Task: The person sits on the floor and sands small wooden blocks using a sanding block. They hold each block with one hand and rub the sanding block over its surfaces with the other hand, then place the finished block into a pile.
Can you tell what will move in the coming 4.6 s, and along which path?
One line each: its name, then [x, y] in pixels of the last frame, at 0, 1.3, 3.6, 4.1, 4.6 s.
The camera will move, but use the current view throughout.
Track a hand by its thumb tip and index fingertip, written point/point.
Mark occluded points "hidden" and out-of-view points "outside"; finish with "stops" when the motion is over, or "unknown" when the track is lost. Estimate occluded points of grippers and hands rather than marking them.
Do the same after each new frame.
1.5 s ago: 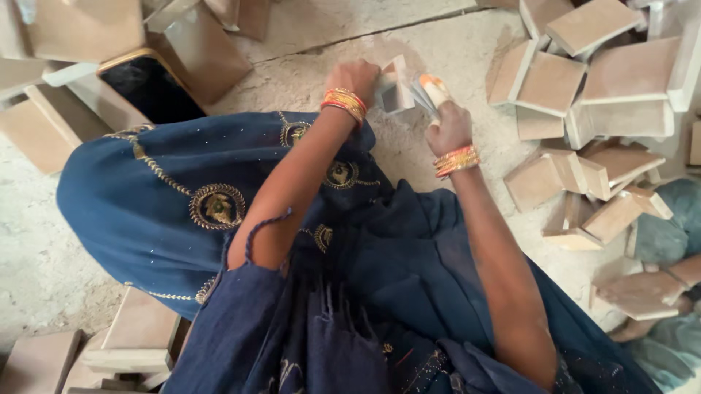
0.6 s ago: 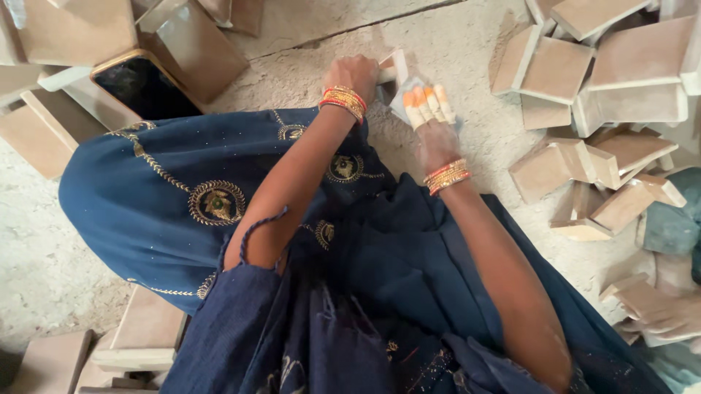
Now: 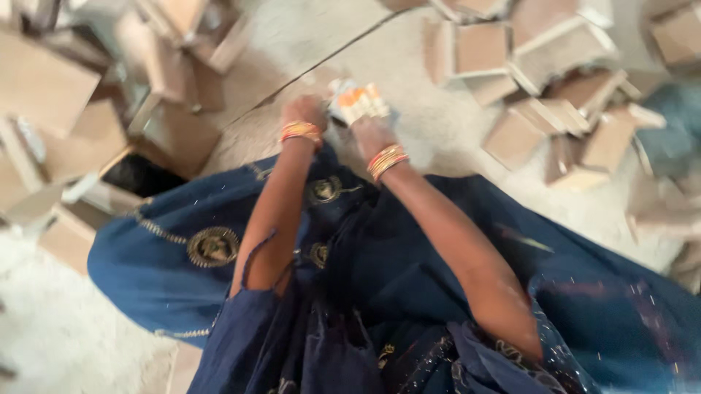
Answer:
small angled wooden block: [333, 101] [352, 103] hidden hidden [378, 115]
grey sanding pad: [348, 101] [379, 95] [393, 100] stops
left hand: [321, 106]/[321, 106] [366, 83]/[345, 68] unknown
right hand: [353, 125]/[352, 124] [379, 92]/[394, 97] [391, 95]/[403, 102] [392, 101]/[405, 107] [386, 92]/[412, 100]

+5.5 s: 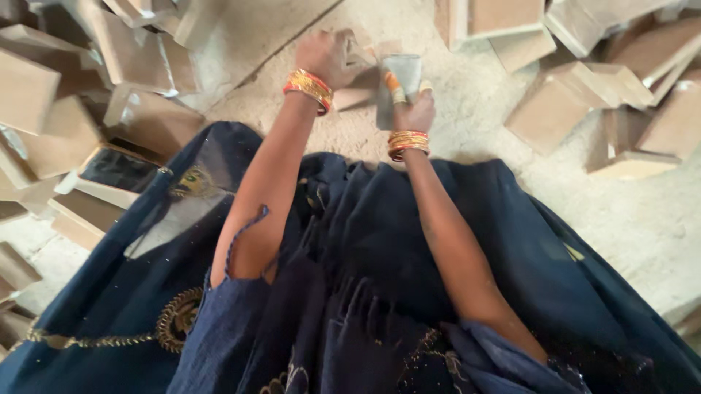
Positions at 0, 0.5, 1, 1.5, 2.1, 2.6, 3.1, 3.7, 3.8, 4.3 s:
small angled wooden block: [361, 74] [364, 81] [356, 123] [362, 67] [367, 41] [364, 47] [365, 44] [364, 37] [365, 36] [360, 43]
grey sanding pad: [400, 83] [383, 36] [394, 112] [391, 104] [391, 40] [377, 89] [381, 64] [386, 34] [388, 44] [398, 92]
left hand: [376, 61]/[358, 26] [386, 57]/[361, 53] [349, 103]/[348, 100] [385, 45]/[361, 35] [392, 24]/[362, 23] [388, 27]/[359, 23] [392, 23]/[359, 19] stops
right hand: [393, 75]/[413, 85] [382, 31]/[394, 34] [386, 107]/[410, 112] [386, 85]/[396, 80] [374, 37]/[395, 45] [360, 79]/[388, 72] [365, 55]/[376, 41] [361, 56]/[367, 32] [356, 43]/[365, 37] [386, 92]/[395, 94]

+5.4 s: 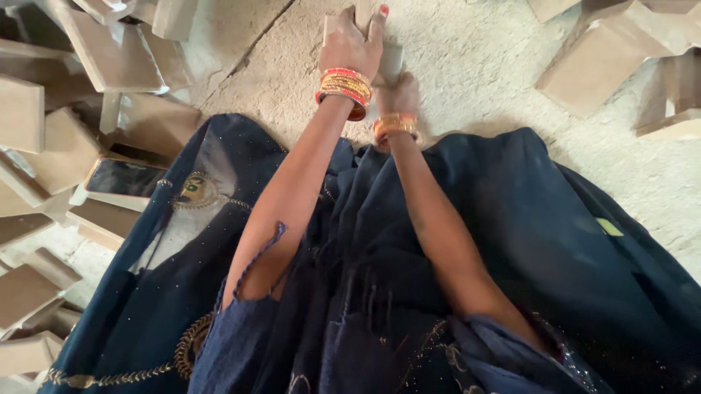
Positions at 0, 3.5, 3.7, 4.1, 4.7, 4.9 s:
small angled wooden block: [363, 22] [379, 23] [374, 19] [373, 8] stops
grey sanding pad: [390, 63] [418, 70] [410, 55] [395, 20] [401, 26] [399, 7]
right hand: [369, 65]/[382, 73] [411, 57]/[427, 66] [410, 47]/[424, 45] outside [388, 11]/outside outside

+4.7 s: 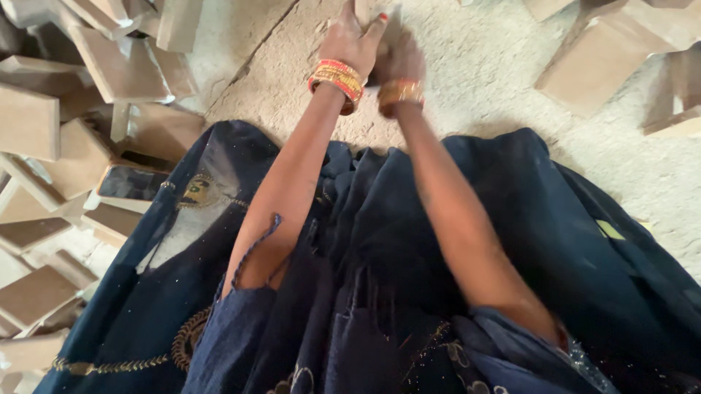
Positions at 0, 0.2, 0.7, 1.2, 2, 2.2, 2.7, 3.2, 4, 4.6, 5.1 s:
small angled wooden block: [359, 17] [361, 15] [361, 21] [364, 17] [305, 42] [298, 32] [320, 75] [336, 106] [349, 87] [381, 69] [376, 72]
grey sanding pad: [386, 33] [384, 15] [386, 44] [395, 18] [356, 77] [346, 76] [384, 52] [366, 118] [412, 73] [428, 79] [400, 43]
left hand: [393, 3]/outside [393, 3]/outside outside [395, 0]/outside [291, 9]/[268, 8] [283, 2]/[262, 1] [319, 68]/[300, 20] [333, 119]/[335, 92] [347, 105]/[339, 75] [400, 82]/[400, 65] [390, 108]/[395, 71]
right hand: [372, 19]/[396, 7] outside [370, 30]/[395, 14] [380, 14]/[400, 20] [357, 103]/[357, 78] [336, 90]/[324, 62] [378, 78]/[376, 54] [375, 143]/[371, 114] [414, 84]/[420, 77] [413, 65]/[443, 74] [419, 54]/[423, 32]

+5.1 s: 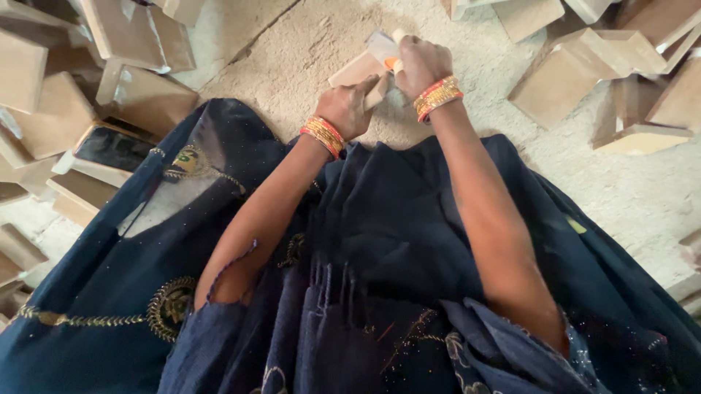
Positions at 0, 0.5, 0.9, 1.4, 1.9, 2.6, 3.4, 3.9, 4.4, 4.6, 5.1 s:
small angled wooden block: [361, 74] [370, 70] [360, 77] [355, 78] [354, 75] [361, 72] [361, 74] [358, 70] [350, 68] stops
grey sanding pad: [384, 50] [405, 81] [381, 73] [369, 81] [374, 74] [355, 100] [353, 102] [346, 101] [349, 95] [362, 78] [350, 91]
left hand: [371, 108]/[378, 75] [378, 91]/[382, 67] [367, 108]/[364, 82] [364, 113]/[358, 89] [367, 113]/[359, 92] [365, 114]/[358, 95] [368, 116]/[359, 101] [365, 111]/[355, 93] [365, 111]/[350, 82] [361, 113]/[348, 84] [359, 114]/[348, 86]
right hand: [400, 62]/[405, 44] [407, 84]/[419, 68] [395, 93]/[397, 84] [387, 115]/[386, 100] [391, 100]/[389, 94] [375, 127]/[364, 89] [370, 123]/[362, 87] [363, 139]/[357, 100] [361, 123]/[359, 81] [370, 114]/[370, 77] [366, 112]/[357, 75]

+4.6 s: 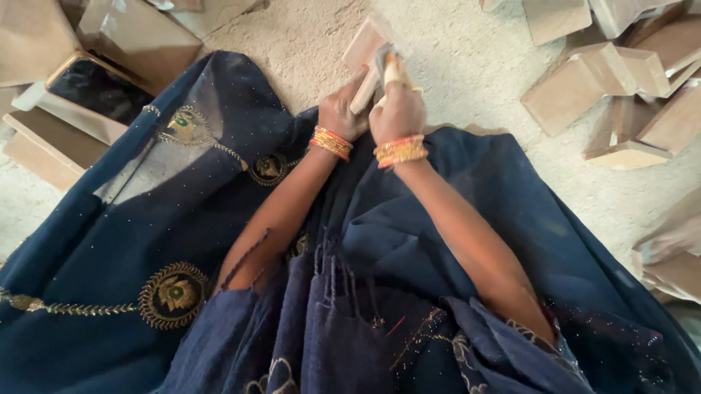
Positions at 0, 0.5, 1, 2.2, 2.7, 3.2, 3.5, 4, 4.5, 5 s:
small angled wooden block: [367, 53] [368, 53] [374, 51] [370, 42] [370, 43] [371, 47] [377, 46] [376, 36] [384, 45] [384, 45]
grey sanding pad: [384, 63] [372, 75] [373, 88] [377, 65] [376, 68] [390, 67] [367, 91] [388, 52] [612, 5] [590, 12]
left hand: [374, 99]/[366, 67] [371, 101]/[366, 69] [378, 100]/[373, 83] [379, 87]/[370, 59] [377, 86]/[370, 60] [378, 85]/[372, 56] [385, 92]/[374, 69] [398, 61]/[388, 46] [459, 17]/outside [506, 34]/outside
right hand: [387, 103]/[393, 64] [385, 100]/[383, 60] [388, 117]/[377, 83] [381, 102]/[385, 62] [382, 101]/[381, 87] [391, 91]/[390, 69] [387, 129]/[379, 82] [408, 69]/[404, 65] [615, 45]/outside [603, 45]/outside

